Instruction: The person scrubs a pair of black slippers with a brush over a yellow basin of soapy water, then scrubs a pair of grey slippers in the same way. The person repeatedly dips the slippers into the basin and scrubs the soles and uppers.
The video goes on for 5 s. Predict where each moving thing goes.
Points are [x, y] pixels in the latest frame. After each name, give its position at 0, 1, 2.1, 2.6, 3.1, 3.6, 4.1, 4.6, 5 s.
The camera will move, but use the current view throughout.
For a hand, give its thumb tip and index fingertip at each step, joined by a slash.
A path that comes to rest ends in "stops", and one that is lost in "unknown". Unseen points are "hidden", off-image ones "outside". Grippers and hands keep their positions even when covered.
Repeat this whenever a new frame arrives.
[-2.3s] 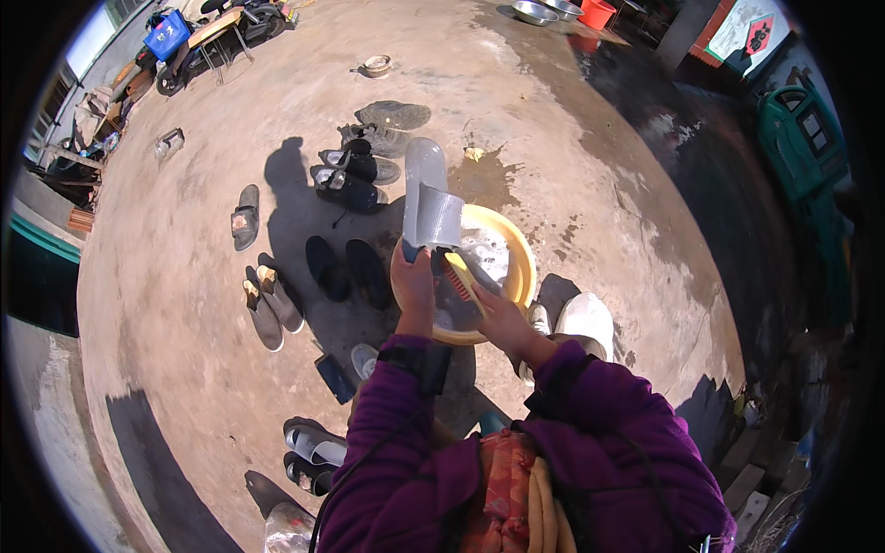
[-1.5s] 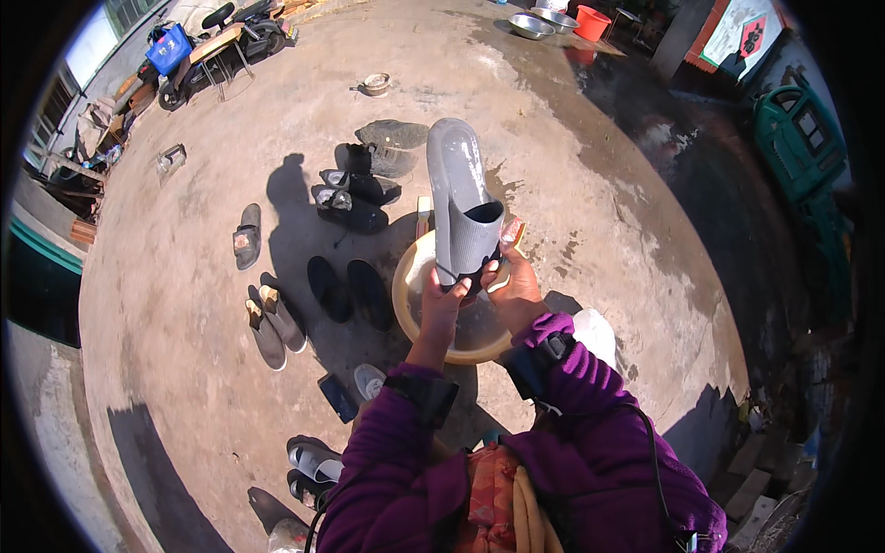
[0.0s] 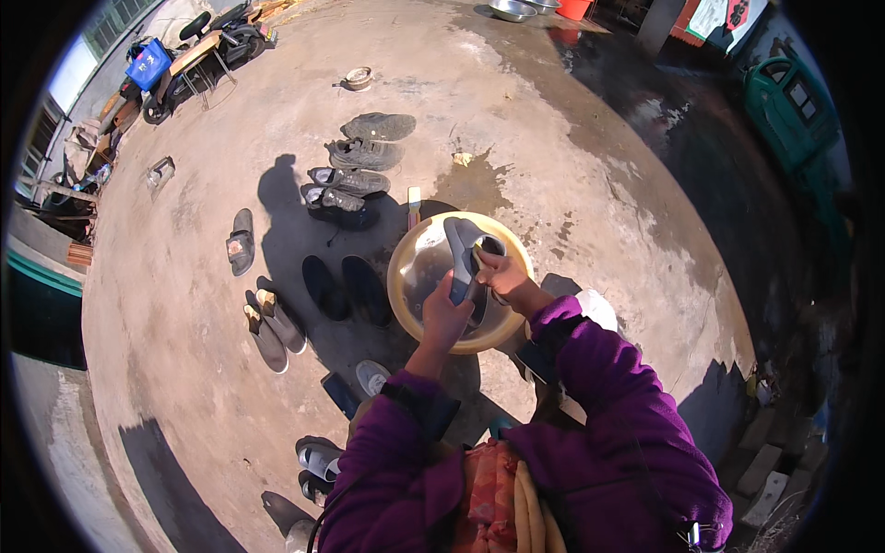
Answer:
grey slide slipper: [466, 260] [488, 254] [423, 238] [443, 245] [474, 268] [464, 283] [476, 288] stops
yellow scrub brush with red bristles: [480, 253] hidden [456, 279] [459, 246] [472, 201] hidden hidden hidden hidden
left hand: [470, 303]/[461, 273] [471, 304]/[466, 269] [413, 272]/[400, 252] [441, 281]/[426, 257] [482, 303]/[466, 279] [466, 306]/[458, 282] [473, 307]/[467, 288] stops
right hand: [478, 275]/[476, 257] [495, 250]/[492, 243] [467, 324]/[462, 284] [471, 292]/[467, 257] [474, 259]/[477, 247] [472, 290]/[464, 265] [480, 282]/[482, 274] [474, 287]/[471, 257] [479, 283]/[477, 262]

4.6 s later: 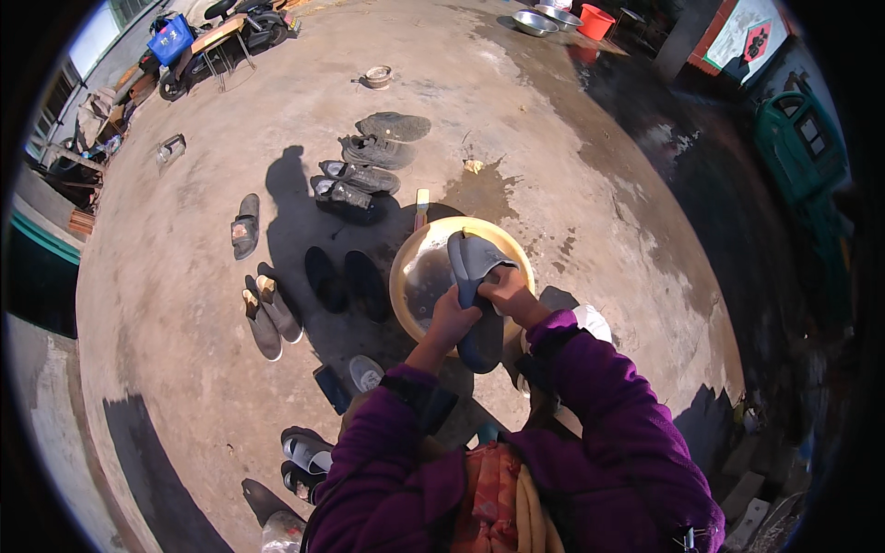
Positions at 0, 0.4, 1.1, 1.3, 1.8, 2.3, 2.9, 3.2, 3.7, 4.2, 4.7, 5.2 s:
grey slide slipper: [476, 293] [480, 292] [467, 286] [473, 292] [404, 240] [430, 248] [459, 268] [475, 276] [437, 257] [390, 222] [422, 252] [435, 274]
yellow scrub brush with red bristles: hidden hidden [479, 287] [484, 289] [496, 294] [473, 273] [483, 282] [475, 284] [463, 287] [471, 327] [507, 263] [527, 257]
left hand: [477, 310]/[472, 291] [480, 311]/[476, 292] [468, 304]/[462, 292] [472, 308]/[467, 292] [398, 251]/[395, 236] [430, 263]/[426, 247] [452, 289]/[445, 274] [471, 296]/[466, 280] [431, 272]/[424, 256] [396, 249]/[387, 235] [420, 273]/[412, 259] [443, 309]/[437, 284]
right hand: [478, 291]/[477, 261] [483, 288]/[482, 267] [481, 320]/[475, 292] [476, 285]/[469, 272] [509, 344]/[505, 304] [497, 325]/[489, 278] [488, 318]/[485, 286] [484, 263]/[477, 252] [475, 337]/[472, 296] [486, 371]/[482, 335] [498, 294]/[504, 268] [531, 285]/[528, 263]

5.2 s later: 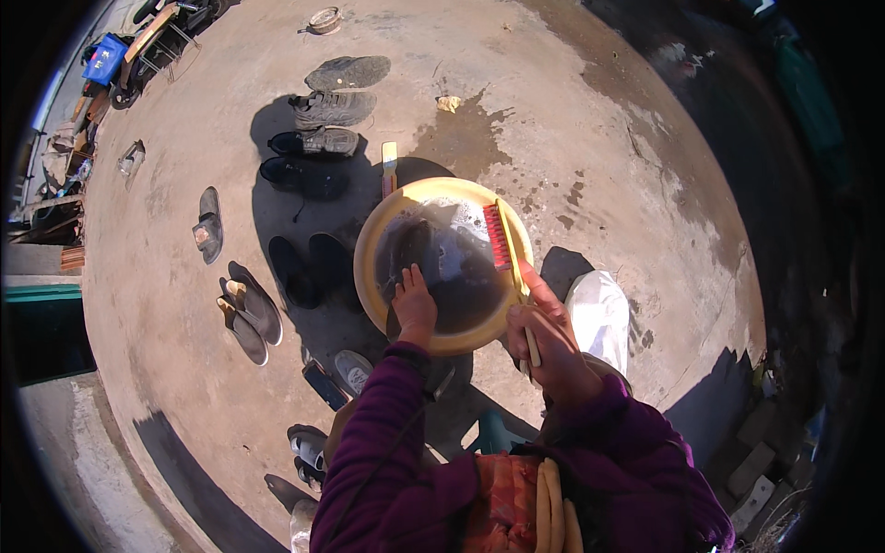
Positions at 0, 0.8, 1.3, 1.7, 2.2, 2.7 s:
grey slide slipper: [411, 252] [386, 246] [378, 246] [421, 201] [409, 257] [421, 239]
yellow scrub brush with red bristles: [509, 263] [475, 245] [434, 244] [481, 190] [413, 208] [379, 237]
left hand: [425, 293]/[415, 264] [379, 282]/[361, 255] [387, 303]/[359, 272] [387, 270]/[372, 252] [380, 258]/[408, 248] [348, 259]/[394, 238]
right hand: [513, 312]/[513, 265] [475, 268]/[478, 240] [434, 243]/[426, 235] [454, 228]/[479, 197] [430, 267]/[427, 214] [391, 293]/[392, 254]

